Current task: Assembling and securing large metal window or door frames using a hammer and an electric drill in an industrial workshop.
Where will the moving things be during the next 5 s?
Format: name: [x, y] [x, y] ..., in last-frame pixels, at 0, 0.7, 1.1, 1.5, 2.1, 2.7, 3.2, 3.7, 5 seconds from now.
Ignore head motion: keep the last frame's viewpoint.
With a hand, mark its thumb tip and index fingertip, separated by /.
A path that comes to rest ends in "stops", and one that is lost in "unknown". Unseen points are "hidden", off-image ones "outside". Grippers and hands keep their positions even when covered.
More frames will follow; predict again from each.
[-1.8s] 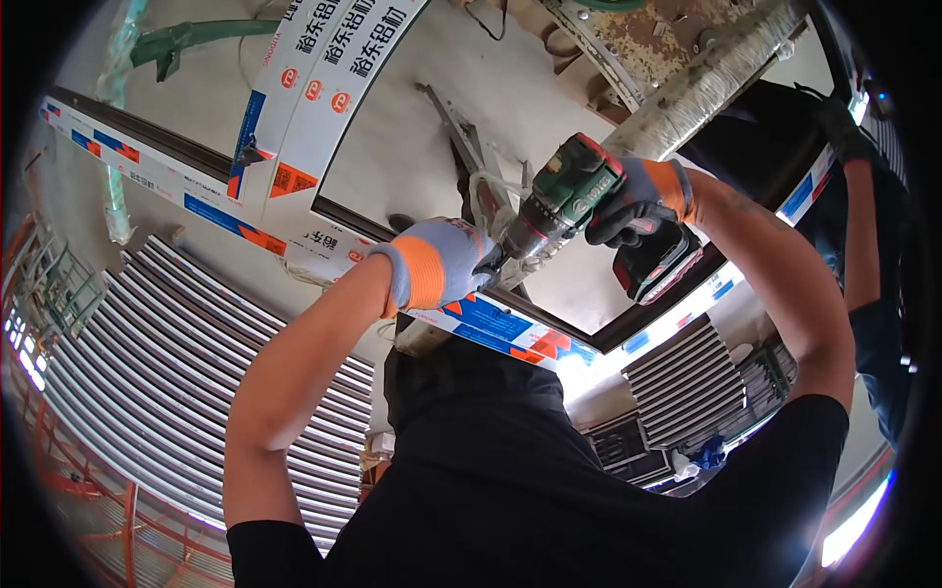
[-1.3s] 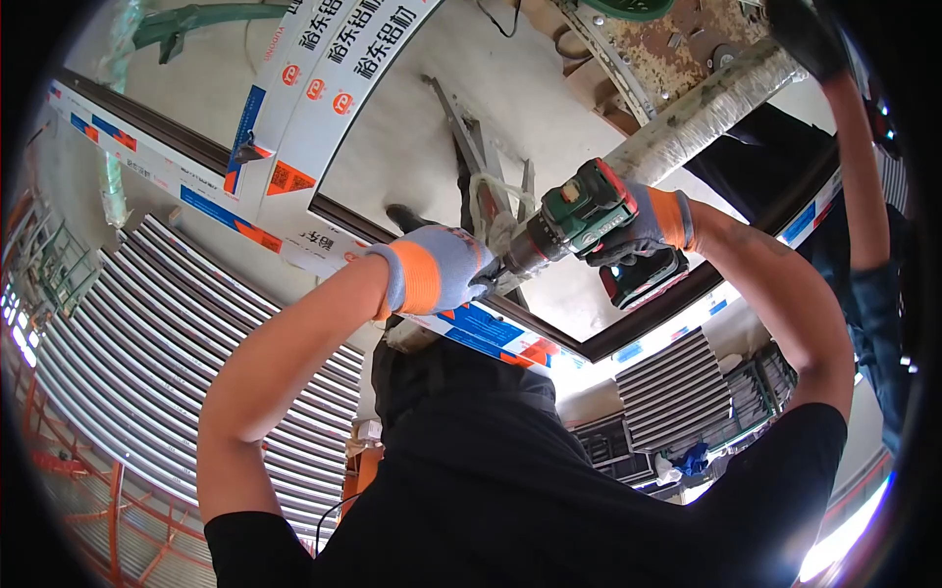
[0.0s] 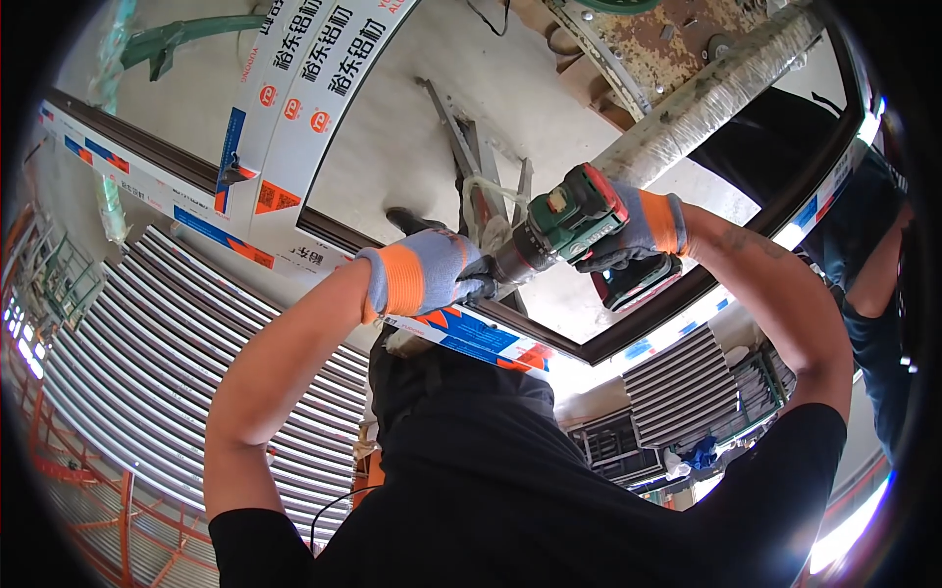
green cordless drill: [571, 220] [560, 247] [589, 265] [599, 276] [659, 306] [647, 313] [659, 308] [664, 301] [536, 349]
left hand: [480, 285]/[465, 275] [443, 299]/[431, 282] [418, 251]/[422, 232] [422, 253]/[416, 227] [482, 194]/[485, 185] [617, 299]/[630, 245] outside outside [313, 460]/[290, 445]
right hand: [584, 269]/[565, 233] [571, 287]/[554, 251] [585, 305]/[575, 263] [577, 306]/[575, 278] [613, 298]/[632, 272] [622, 349]/[595, 275] [648, 319]/[642, 264] [647, 323]/[640, 268] [487, 320]/[483, 289]

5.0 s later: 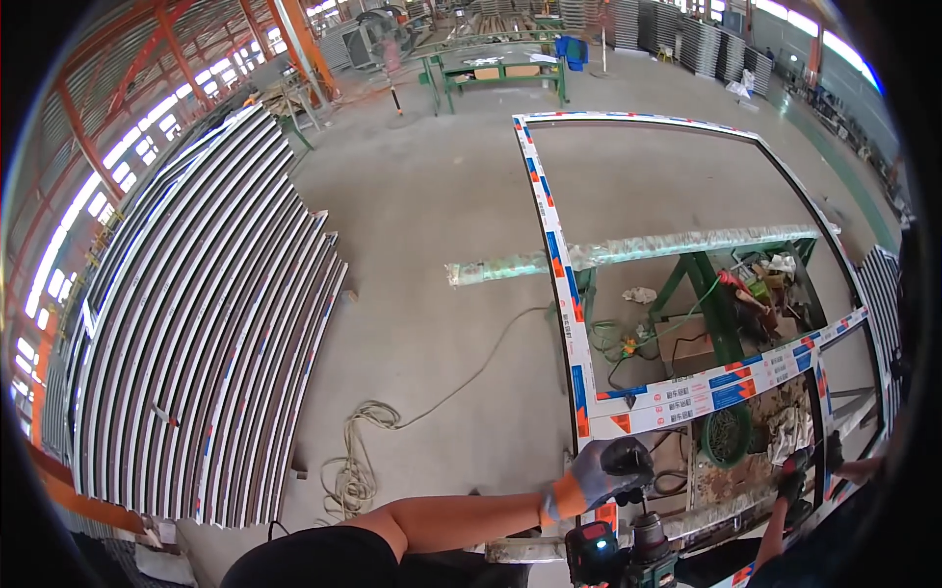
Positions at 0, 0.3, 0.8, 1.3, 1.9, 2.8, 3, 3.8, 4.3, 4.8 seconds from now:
green cordless drill: [636, 559] [643, 563] [656, 560] [715, 544] [691, 526] [670, 519] [668, 524] [670, 528] [673, 526] [641, 558]
long metal screw: hidden hidden [669, 458] [646, 488] [623, 514] [618, 521] [612, 527] [611, 530] [614, 527] hidden
left hand: [644, 477]/[646, 463] [647, 482]/[649, 471] [676, 480]/[680, 480] [617, 498]/[623, 487] [591, 499]/[604, 490] [583, 497]/[596, 489] [583, 497]/[596, 490] [586, 502]/[597, 493] [586, 499]/[596, 492] [592, 498]/[601, 491]
right hand: [633, 529]/[636, 519] [631, 545]/[641, 538] [643, 554]/[654, 550] [698, 537]/[702, 525] [682, 548]/[678, 542] [672, 536]/[664, 521] [670, 543]/[658, 525] [671, 548]/[660, 520] [671, 546]/[658, 517] [643, 568]/[632, 553]

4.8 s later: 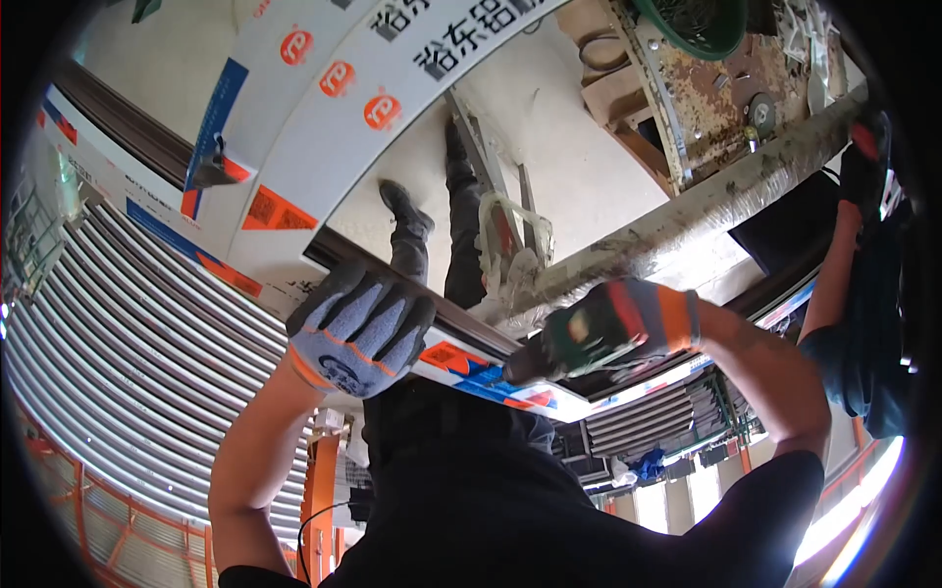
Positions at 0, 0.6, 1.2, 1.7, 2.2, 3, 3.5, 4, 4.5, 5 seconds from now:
green cordless drill: [592, 335] [639, 392] [305, 436] [219, 271] [262, 141] [279, 72] [276, 71] [275, 67] [274, 70] [288, 72]
left hand: [404, 333]/[413, 307] [412, 326]/[423, 292] [290, 367]/[280, 356] [188, 251]/[206, 245] [265, 125]/[261, 132] [290, 74]/[284, 69] [288, 76]/[282, 68] [283, 72]/[277, 65] [286, 74]/[278, 68] [304, 78]/[295, 64]
right hand: [599, 361]/[571, 324] [594, 412]/[600, 382] [305, 445]/[295, 416] [228, 274]/[218, 233] [405, 80]/[417, 63] [428, 13]/[436, 9] outside outside outside outside

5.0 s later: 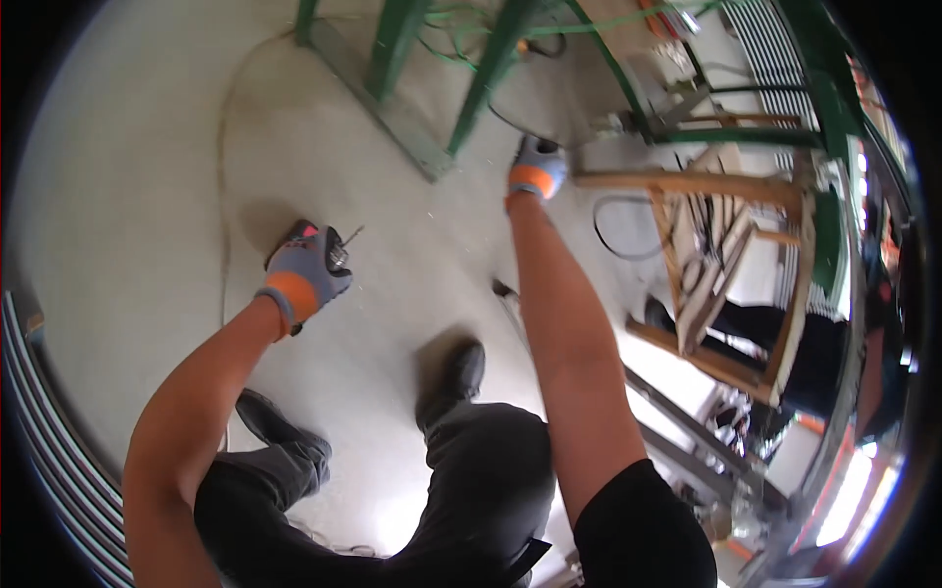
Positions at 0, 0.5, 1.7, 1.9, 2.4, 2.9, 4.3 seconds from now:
green cordless drill: [316, 253] [359, 405] hidden hidden hidden hidden hidden
left hand: [348, 276]/[330, 240] [380, 454]/[365, 424] unknown
right hand: [533, 140]/[534, 149] [492, 359]/[495, 364] [855, 304]/[843, 304] [839, 273]/[829, 267] unknown

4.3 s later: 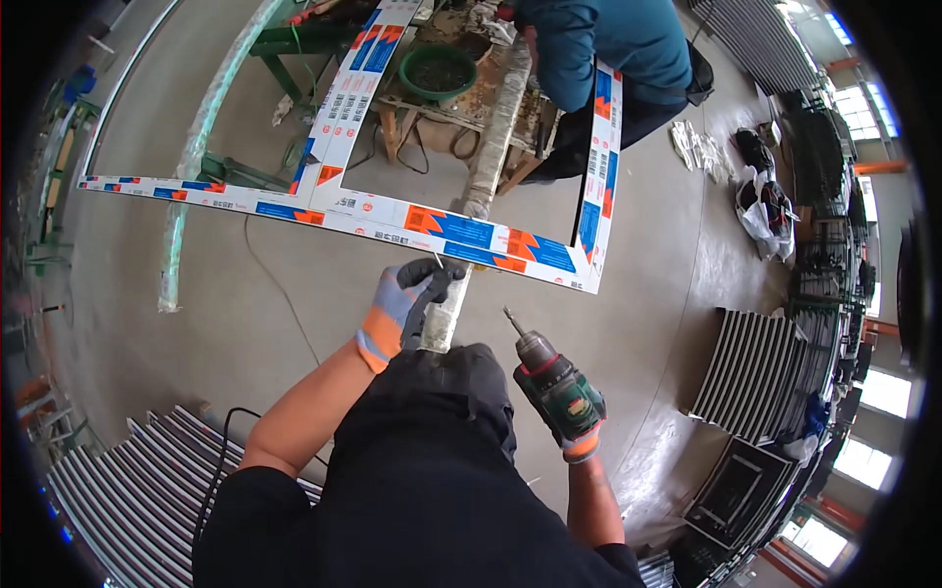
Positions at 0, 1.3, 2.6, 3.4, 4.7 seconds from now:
green cordless drill: [562, 394] [522, 133] [484, 158] stops
left hand: [448, 274]/[457, 274] [438, 206]/[438, 197] [464, 221]/[456, 230] [468, 227]/[455, 232] [458, 233]/[454, 235]
right hand: [541, 390]/[542, 375] [532, 157]/[504, 132] [506, 166]/[493, 169] stops

